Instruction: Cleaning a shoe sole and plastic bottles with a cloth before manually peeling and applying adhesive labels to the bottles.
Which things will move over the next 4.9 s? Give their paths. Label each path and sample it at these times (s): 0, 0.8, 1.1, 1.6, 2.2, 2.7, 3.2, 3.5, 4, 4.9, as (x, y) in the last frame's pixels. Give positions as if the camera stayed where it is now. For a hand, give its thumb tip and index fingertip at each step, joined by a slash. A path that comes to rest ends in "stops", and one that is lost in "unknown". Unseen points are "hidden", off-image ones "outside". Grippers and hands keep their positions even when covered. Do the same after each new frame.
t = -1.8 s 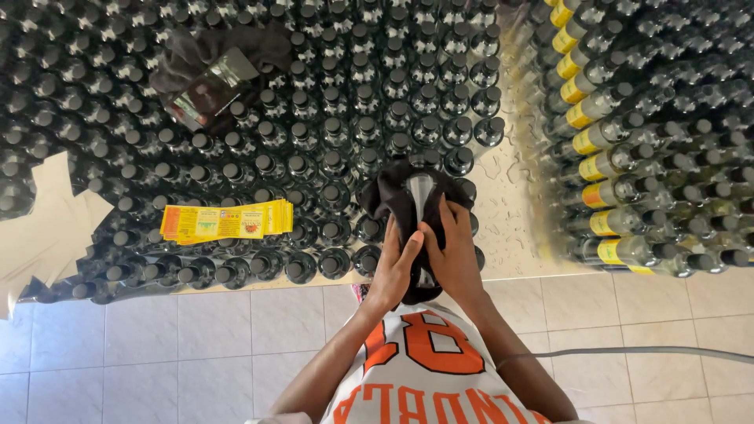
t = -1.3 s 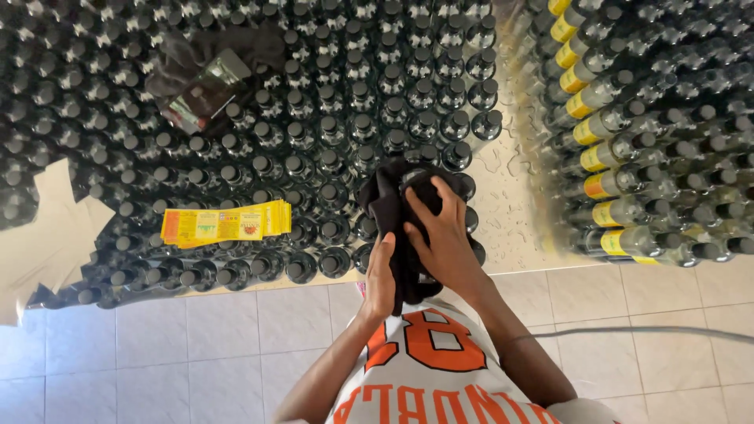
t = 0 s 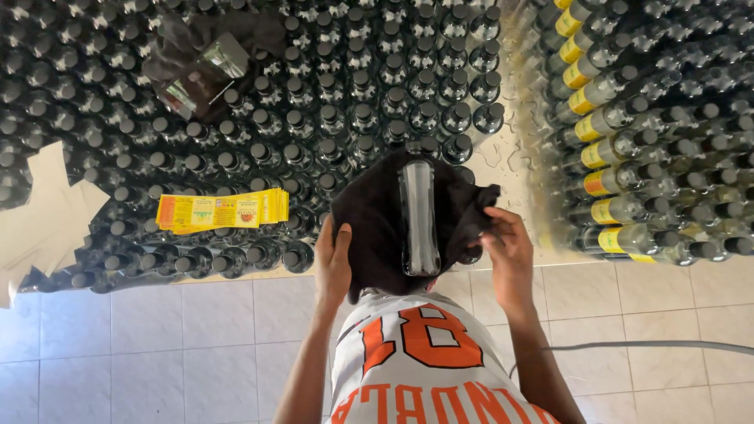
black cloth: (391, 226) (371, 232) (378, 230) (378, 216) stops
yellow adhesive label: (219, 212) (219, 212) (219, 212) (220, 212) (346, 231) (440, 238) (442, 250) (446, 278) (459, 249) (459, 263)
white label backing paper: hidden hidden hidden hidden (345, 232) (440, 238) (443, 250) (446, 278) (457, 247) (445, 259)
left hand: (345, 224)/(343, 206) (249, 233)/(239, 211) (251, 225)/(247, 214) (249, 227)/(247, 220) (292, 239)/(292, 226) (388, 241)/(388, 223) (430, 254)/(434, 241) (440, 254)/(437, 241) (448, 248)/(451, 239) (437, 252)/(446, 238)
right hand: (481, 232)/(488, 210) (529, 244)/(541, 235) (513, 249)/(512, 235) (521, 238)/(529, 232) (469, 346)/(440, 329) (477, 377)/(432, 373) (435, 255)/(442, 227) (442, 257)/(444, 239) (456, 245)/(466, 229) (476, 249)/(469, 253)

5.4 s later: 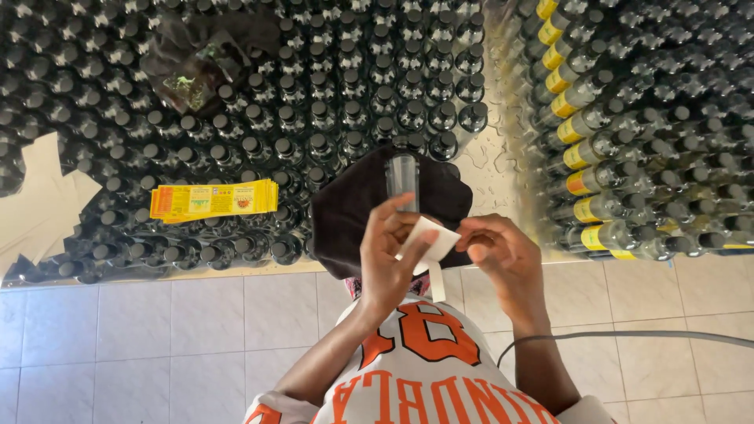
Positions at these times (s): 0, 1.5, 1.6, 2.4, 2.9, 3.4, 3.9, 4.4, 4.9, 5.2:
clear plastic bottle with black cap: (403, 188) (403, 188) (403, 188) (403, 188) (403, 188) (426, 196) stops
yellow adhesive label: (438, 261) (449, 213) (485, 216) (551, 222) (476, 213) (311, 234) (348, 245) (359, 241) stops
white label backing paper: (429, 241) (321, 218) (269, 211) hidden hidden hidden hidden hidden hidden hidden
left hand: (432, 235)/(406, 195) (252, 217)/(277, 196) (197, 224)/(218, 196) outside (450, 265)/(440, 213) (297, 244)/(294, 237) (324, 250)/(332, 242) (336, 243)/(342, 236) stops
right hand: (468, 249)/(465, 230) (510, 224)/(503, 216) (540, 222)/(534, 204) (589, 236)/(578, 205) (508, 226)/(503, 221) (420, 217)/(453, 180) (420, 212)/(452, 169) (421, 211)/(450, 173) (427, 212)/(454, 171) (406, 217)/(446, 173)

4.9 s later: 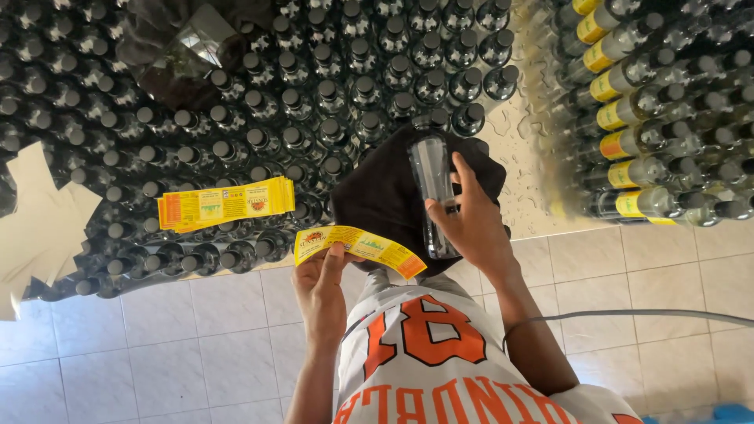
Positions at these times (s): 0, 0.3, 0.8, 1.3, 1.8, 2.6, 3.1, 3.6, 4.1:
black cloth: (401, 198) (401, 198) (401, 198) (401, 198) (401, 198) (407, 198) (404, 197) (397, 203) (412, 180)
yellow adhesive label: (359, 245) (363, 246) (362, 241) (361, 235) (333, 223) (333, 229) (346, 225) (338, 230) (373, 222)
left hand: (337, 251)/(343, 241) (338, 252)/(345, 240) (335, 251)/(338, 236) (337, 245)/(333, 231) (309, 235)/(304, 223) (309, 237)/(310, 230) (320, 233)/(319, 223) (312, 239)/(309, 225) (344, 227)/(362, 226)
right hand: (430, 206)/(459, 158) (408, 210)/(450, 159) (425, 205)/(454, 158) (422, 201)/(448, 159) (441, 191)/(465, 157) (507, 221)/(517, 215) (448, 194)/(454, 183) (431, 178)/(437, 168) (575, 198)/(578, 190)

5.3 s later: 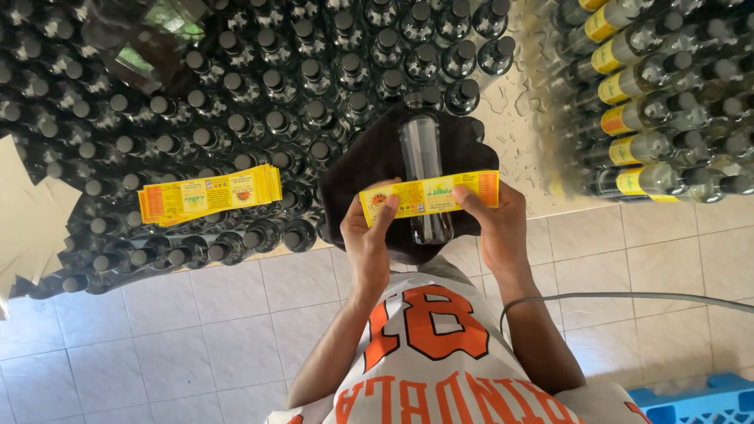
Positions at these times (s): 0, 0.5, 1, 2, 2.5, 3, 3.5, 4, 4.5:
clear plastic bottle with black cap: (424, 165) (424, 165) (424, 165) (424, 165) (424, 165) (424, 165) (458, 163) (467, 172) (440, 178)
yellow adhesive label: (430, 196) (431, 174) (427, 168) (428, 170) (429, 171) (424, 175) (457, 194) (465, 205) (456, 220)
left hand: (394, 196)/(392, 188) (399, 173)/(393, 165) (397, 168)/(392, 160) (397, 170)/(392, 164) (399, 175)/(391, 179) (396, 173)/(389, 184) (413, 192)/(404, 201) (402, 214)/(359, 181) (427, 228)/(403, 185)
right hand: (456, 190)/(459, 190) (455, 167)/(460, 167) (450, 159)/(457, 159) (451, 165)/(458, 166) (448, 166)/(457, 167) (438, 176)/(453, 168) (460, 247)/(465, 194) (426, 257)/(429, 202) (419, 246)/(447, 201)

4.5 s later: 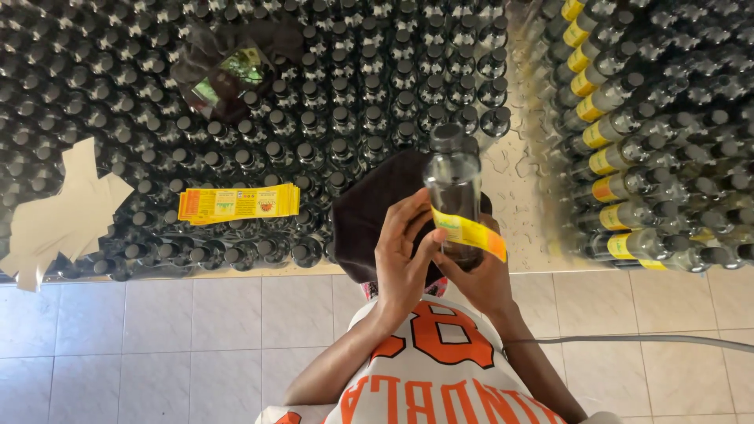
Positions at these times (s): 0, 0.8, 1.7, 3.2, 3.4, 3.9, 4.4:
clear plastic bottle with black cap: (455, 198) (454, 200) (410, 231) (419, 242) (421, 234) (439, 225) (430, 217)
yellow adhesive label: (467, 232) (461, 235) (417, 237) (432, 241) (432, 239) (447, 240) (436, 227)
left hand: (443, 229)/(425, 193) (438, 238)/(430, 208) (379, 240)/(416, 238) (419, 249)/(429, 224) (434, 238)/(443, 212) (470, 260)/(463, 210) (453, 237)/(456, 202)
right hand: (431, 258)/(459, 221) (431, 253)/(466, 213) (427, 263)/(447, 232) (466, 275)/(421, 270) (444, 291)/(423, 259) (448, 290)/(447, 243) (434, 284)/(447, 229)

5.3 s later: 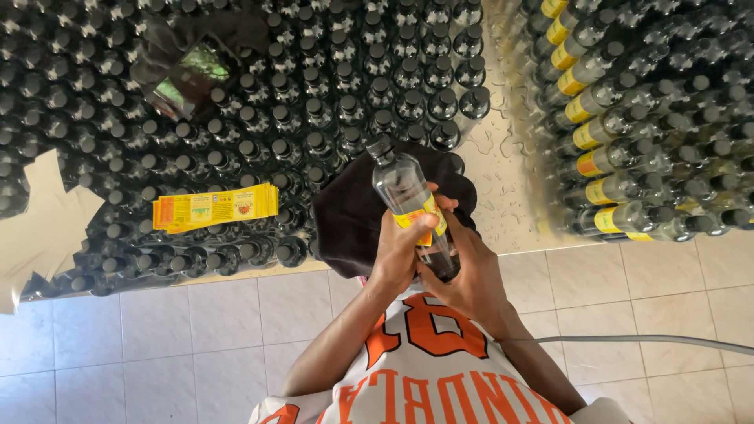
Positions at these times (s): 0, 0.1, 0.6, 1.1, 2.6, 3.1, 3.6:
clear plastic bottle with black cap: (415, 208) (416, 206) (413, 212) (436, 201) outside hidden hidden
yellow adhesive label: (419, 219) (420, 217) (423, 222) (439, 217) outside hidden hidden
left hand: (436, 220)/(436, 187) (447, 228)/(439, 190) (429, 210)/(431, 181) (486, 250)/(457, 201) (336, 249)/(311, 241) (328, 249)/(310, 246) (329, 247)/(310, 241)
right hand: (416, 265)/(440, 210) (418, 263)/(442, 207) (419, 260)/(443, 213) (427, 259)/(475, 204) outside unknown

